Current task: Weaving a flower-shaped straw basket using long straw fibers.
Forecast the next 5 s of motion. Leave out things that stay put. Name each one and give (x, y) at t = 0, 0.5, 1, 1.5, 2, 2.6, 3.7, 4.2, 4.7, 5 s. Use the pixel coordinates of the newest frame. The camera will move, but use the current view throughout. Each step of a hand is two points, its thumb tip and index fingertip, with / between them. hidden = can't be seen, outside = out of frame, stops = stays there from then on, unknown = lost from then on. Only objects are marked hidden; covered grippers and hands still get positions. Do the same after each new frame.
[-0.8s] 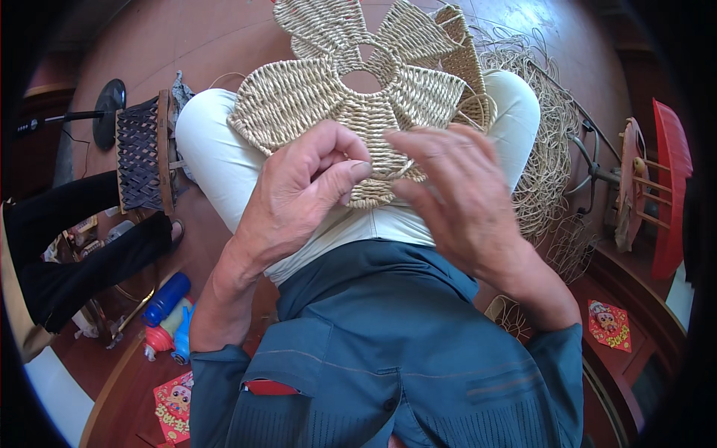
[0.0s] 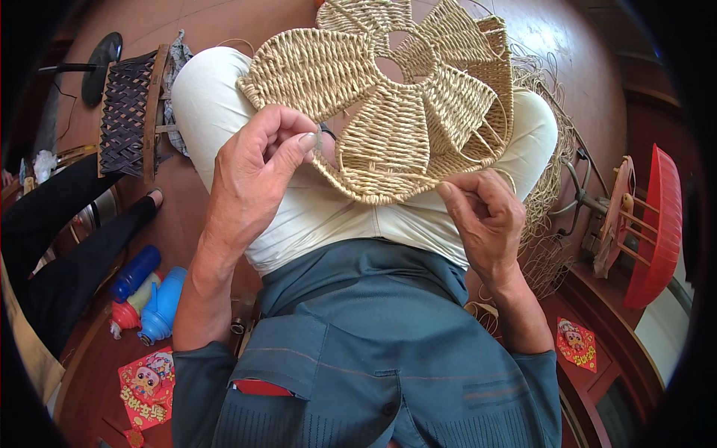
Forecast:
flower-shaped woven straw basket: (399, 95) (399, 94) (399, 94) (397, 95) (398, 96) (396, 94) (399, 94) (400, 100) (406, 95) (416, 94)
long straw weaving strand: (419, 178) (419, 183) (398, 176) (393, 173) (359, 170) (384, 158) (240, 167) (247, 139) hidden hidden
left hand: (313, 139)/(314, 131) (324, 154)/(328, 119) (337, 162)/(350, 131) (337, 166)/(341, 124) (337, 162)/(347, 123) (351, 178)/(355, 156) (176, 132)/(186, 128) (186, 94)/(201, 76) (335, 194)/(333, 133) (345, 179)/(351, 125)
right hand: (444, 188)/(449, 186) (439, 194)/(445, 199) (414, 184)/(421, 185) (413, 179)/(420, 178) (377, 180)/(380, 168) (422, 127)/(397, 122) (358, 175)/(364, 174) (351, 165)/(364, 174) (353, 161)/(366, 164) (355, 160)/(368, 160)

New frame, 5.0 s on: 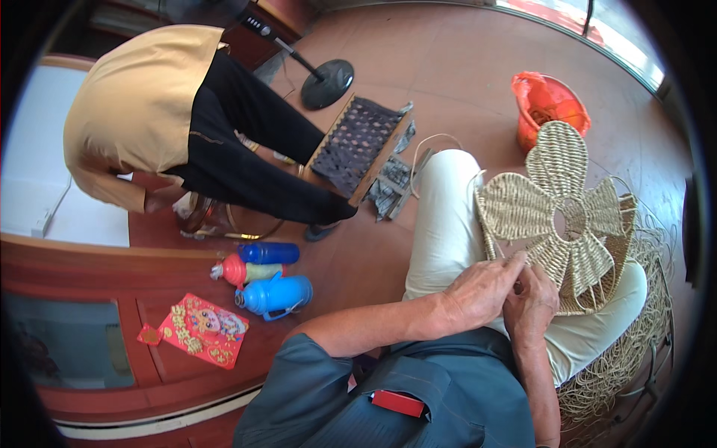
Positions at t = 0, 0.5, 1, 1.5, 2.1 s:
flower-shaped woven straw basket: (563, 245) (550, 244) (551, 236) (552, 240) (556, 241)
left hand: (499, 286)/(519, 251) (488, 275)/(511, 245) (504, 268)/(509, 246) (506, 265)/(508, 249) (504, 287)/(516, 279)
right hand: (509, 277)/(517, 280) (500, 278)/(506, 285) (511, 283)/(517, 275) (512, 286)/(517, 280) (522, 286)/(523, 281)

